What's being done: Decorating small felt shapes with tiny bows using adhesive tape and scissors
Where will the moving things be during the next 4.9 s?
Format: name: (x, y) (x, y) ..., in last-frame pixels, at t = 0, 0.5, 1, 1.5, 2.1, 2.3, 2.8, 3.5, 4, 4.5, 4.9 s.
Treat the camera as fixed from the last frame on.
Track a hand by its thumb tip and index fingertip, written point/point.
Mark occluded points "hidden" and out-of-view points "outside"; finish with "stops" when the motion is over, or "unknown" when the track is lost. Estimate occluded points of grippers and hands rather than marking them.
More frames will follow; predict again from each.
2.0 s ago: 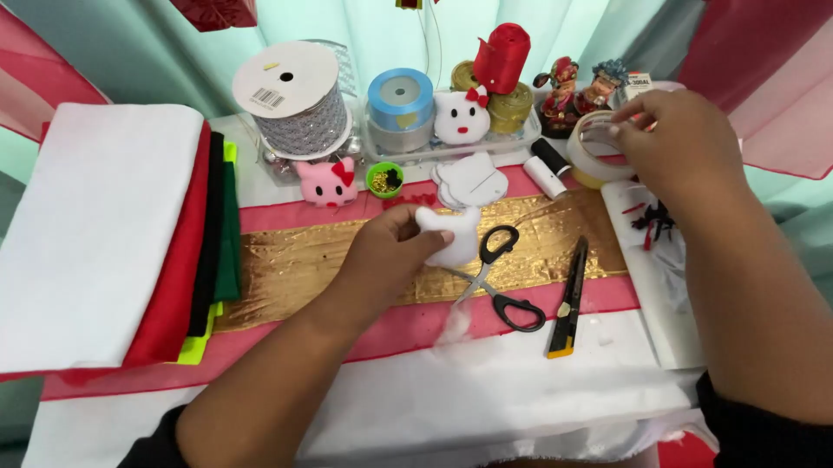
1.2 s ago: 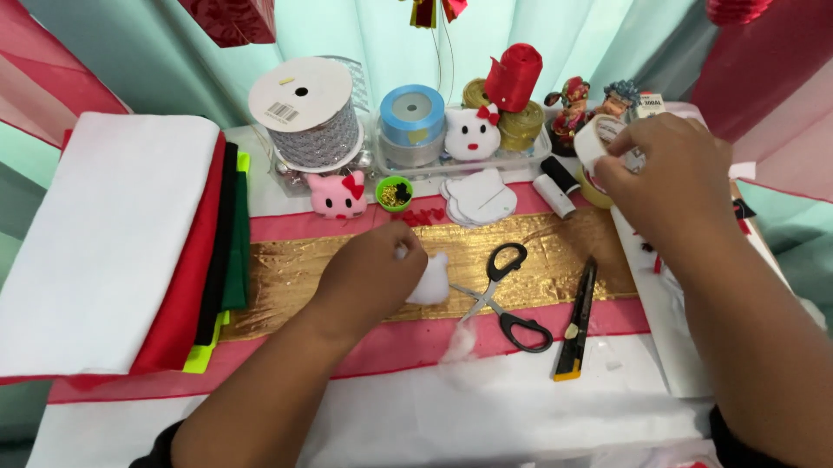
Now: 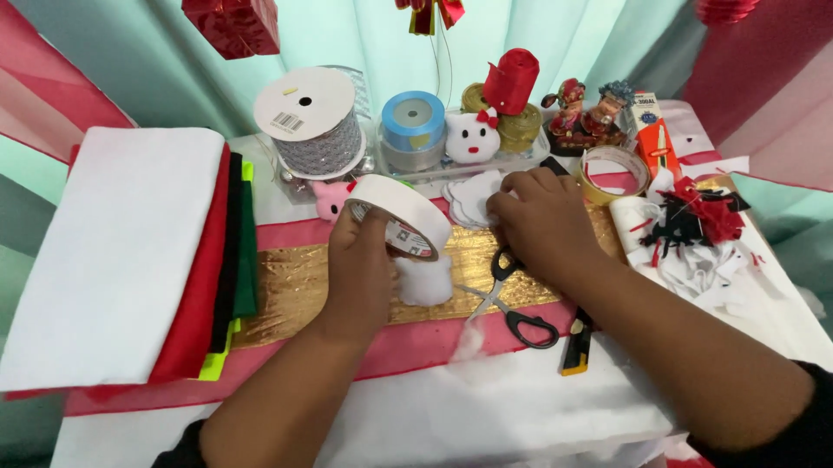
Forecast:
white adhesive tape roll: (398, 218) (403, 224) (402, 225) (411, 228) (416, 230) (412, 227) (414, 219) (416, 199) (376, 182) (403, 197) (441, 217)
black-handled scissors: (502, 302) (502, 302) (502, 302) (502, 302) (502, 302) (502, 302) (493, 293) (535, 250) (469, 361) (495, 266) (642, 115)
tuft of white cotton stuffing: (469, 343) (469, 343) (469, 343) (469, 343) (469, 343) (469, 343) (469, 343) (469, 343) (524, 270) (578, 199) (620, 143)
left hand: (384, 218)/(392, 218) (387, 215)/(396, 210) (397, 213)/(404, 212) (407, 219)/(414, 218) (404, 224)/(419, 233) (402, 222)/(416, 231) (398, 221)/(407, 214) (402, 214)/(403, 209) (361, 195)/(363, 194) (388, 209)/(391, 208) (423, 225)/(427, 225)
right hand: (498, 225)/(499, 211) (572, 144)/(566, 137) (560, 96)/(556, 90) (542, 114)/(535, 110) (589, 89)/(581, 79) (584, 142)/(585, 145) (536, 291)/(550, 290) (565, 263)/(517, 239) (501, 387)/(459, 371) (511, 294)/(478, 264) (627, 144)/(641, 100)

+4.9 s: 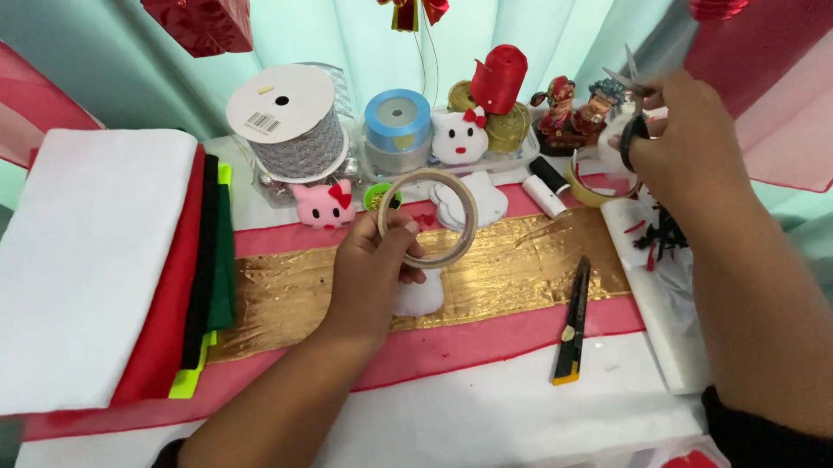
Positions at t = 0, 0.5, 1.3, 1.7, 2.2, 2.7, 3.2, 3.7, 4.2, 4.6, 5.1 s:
white adhesive tape roll: (427, 218) (424, 217) (422, 220) (434, 229) (472, 274) (473, 281) (468, 283) (474, 276) (461, 228) (457, 239) (469, 254)
black-handled scissors: (638, 110) (601, 121) (548, 176) (532, 214) (533, 219) (527, 229) (527, 215) (549, 213) (561, 192) (534, 244) (542, 233)
tuft of white cotton stuffing: (614, 140) (580, 159) (596, 165) (604, 168) stops
left hand: (408, 227)/(412, 228) (408, 226)/(410, 229) (409, 226)/(407, 224) (419, 231)/(421, 229) (469, 273)/(472, 259) (464, 267)/(474, 266) (442, 246)/(464, 258) (442, 246)/(461, 254) (411, 221)/(437, 234) (412, 220)/(434, 238) (479, 285)/(493, 230)
right hand: (622, 141)/(636, 95) (571, 149)/(585, 119) (521, 192)/(538, 135) (500, 237)/(505, 168) (493, 254)/(498, 201) (493, 253)/(497, 199) (494, 247)/(499, 197) (507, 241)/(518, 188) (517, 213)/(536, 168) (499, 268)/(509, 221) (504, 262)/(521, 213)

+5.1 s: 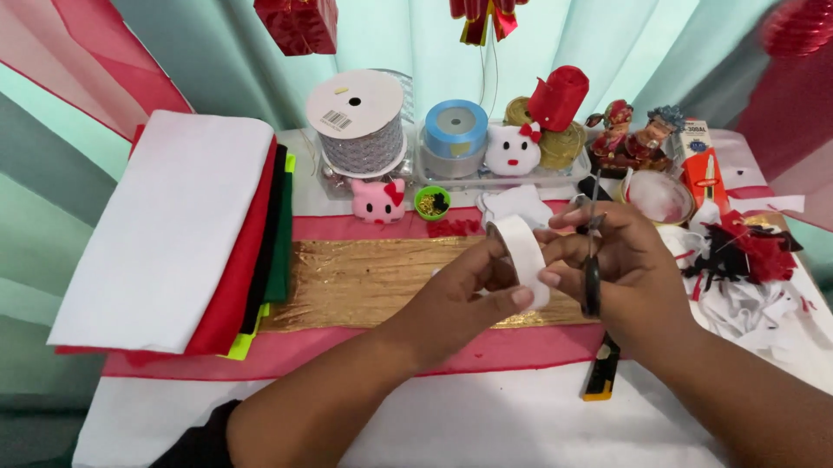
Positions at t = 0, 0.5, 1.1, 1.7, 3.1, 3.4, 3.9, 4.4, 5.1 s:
white adhesive tape roll: (517, 263) (498, 258) (496, 265) (498, 266) (493, 258) (495, 260) (508, 271) (521, 284) (413, 209)
black-handled scissors: (592, 250) (597, 272) (560, 256) (559, 263) (569, 255) (570, 259) (594, 273) (626, 267) (595, 232)
left hand: (527, 292)/(542, 243) (526, 309)/(511, 273) (513, 309)/(513, 288) (512, 312)/(510, 298) (515, 301)/(519, 262) (516, 304)/(520, 261) (526, 313)/(507, 309) (532, 300)/(542, 256) (409, 192)/(416, 185)
right hand: (550, 274)/(571, 229) (545, 310)/(581, 270) (534, 287)/(557, 241) (537, 287)/(552, 249) (537, 282)/(564, 242) (538, 281)/(565, 246) (553, 279)/(599, 238) (571, 277)/(615, 252) (549, 266)/(552, 227)

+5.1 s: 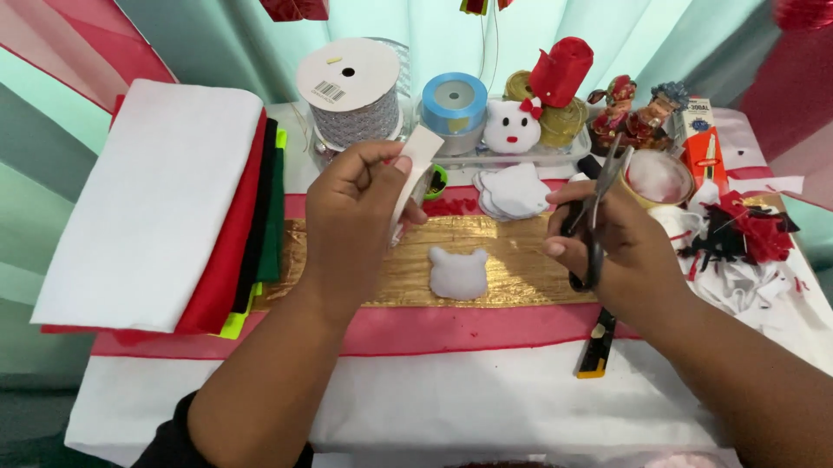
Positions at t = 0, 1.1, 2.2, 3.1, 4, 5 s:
white stuffed felt cat head: (458, 273) (458, 273) (458, 273) (458, 273) hidden (476, 262)
white adhesive tape roll: (409, 182) (471, 240) (477, 248) (474, 247) (504, 257) (539, 319)
black-handled scissors: (596, 208) (531, 270) (539, 269) (539, 265) (608, 205) (555, 233)
left hand: (405, 164)/(412, 156) (472, 223)/(476, 226) (481, 226)/(484, 231) (479, 223)/(485, 228) (503, 251)/(489, 194) (477, 266)/(489, 259)
right hand: (547, 242)/(552, 203) (501, 305)/(508, 274) (507, 307)/(514, 272) (509, 303)/(516, 270) (553, 221)/(568, 185) (572, 229)/(551, 218)

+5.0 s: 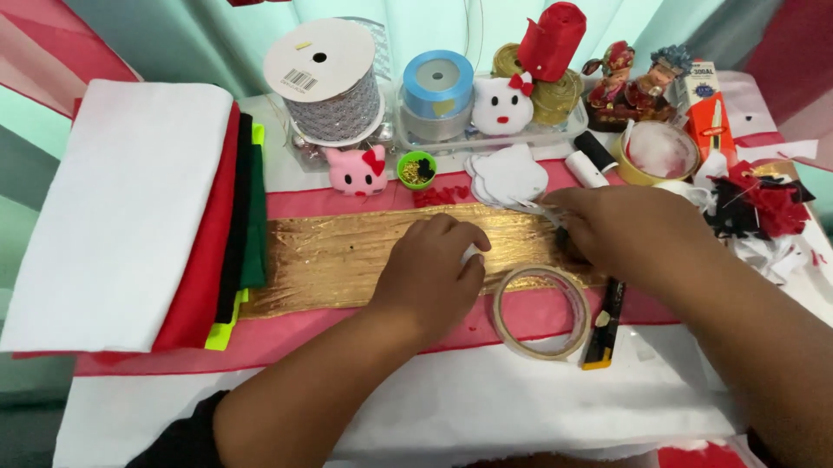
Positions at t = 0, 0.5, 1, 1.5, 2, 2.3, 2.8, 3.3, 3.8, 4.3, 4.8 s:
white stuffed felt cat head: (470, 255) (473, 265) (472, 266) (456, 280) (456, 280) (456, 280) (456, 280) (456, 280) (465, 279) (473, 272) (478, 266)
black-handled scissors: (553, 218) (552, 209) (552, 200) stops
tiny red felt bow: (427, 198) (427, 198) (427, 198) (427, 198) (427, 198) (427, 198) (426, 201) (489, 235) (505, 241) (493, 244) (493, 241)
small strip of white tape: hidden hidden hidden hidden (504, 217) (506, 218) (508, 214) (523, 209) (521, 209) (520, 234) hidden
left hand: (471, 259)/(485, 250) (478, 275)/(476, 244) (477, 278)/(474, 241) (428, 218)/(438, 202) (413, 200)/(411, 201) (414, 199)/(408, 206) (407, 198)/(406, 205) (465, 238)/(474, 239) (463, 264)/(454, 248) (484, 271)/(490, 250) (489, 264)/(492, 243)
right hand: (571, 213)/(549, 202) (514, 237)/(513, 229) (503, 228)/(505, 220) (513, 214)/(512, 208) (525, 218)/(517, 211) (525, 219)/(517, 211) (529, 220)/(519, 212) (523, 229)/(524, 213) (519, 236)/(528, 215) (526, 246)/(519, 237) (521, 259)/(525, 256)

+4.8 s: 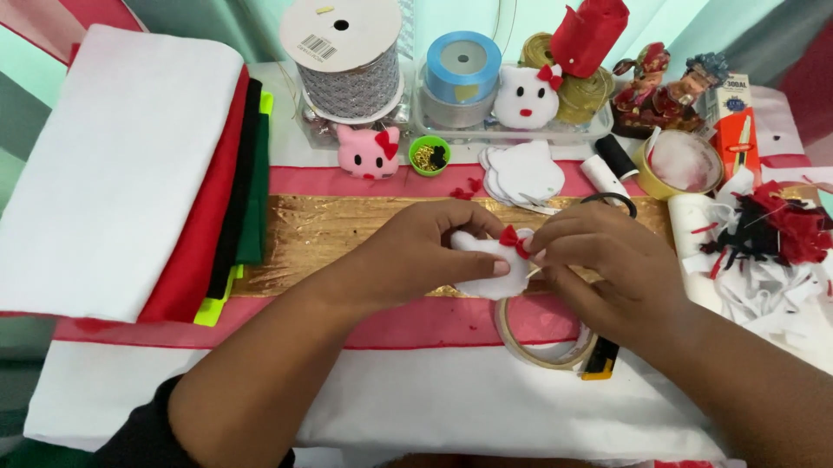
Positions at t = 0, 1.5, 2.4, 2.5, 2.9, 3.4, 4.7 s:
white stuffed felt cat head: (491, 265) (465, 288) stops
small strip of white tape: hidden (541, 212) (516, 253) stops
left hand: (503, 264)/(507, 243) (508, 242)/(514, 221) (502, 244)/(509, 225) (503, 246)/(508, 224) (500, 246)/(511, 219) (502, 248)/(511, 221) (506, 254)/(507, 227)
right hand: (539, 262)/(544, 260) (549, 241)/(546, 220) (528, 256)/(522, 259) (530, 254)/(524, 259) (528, 256)/(527, 265) stops

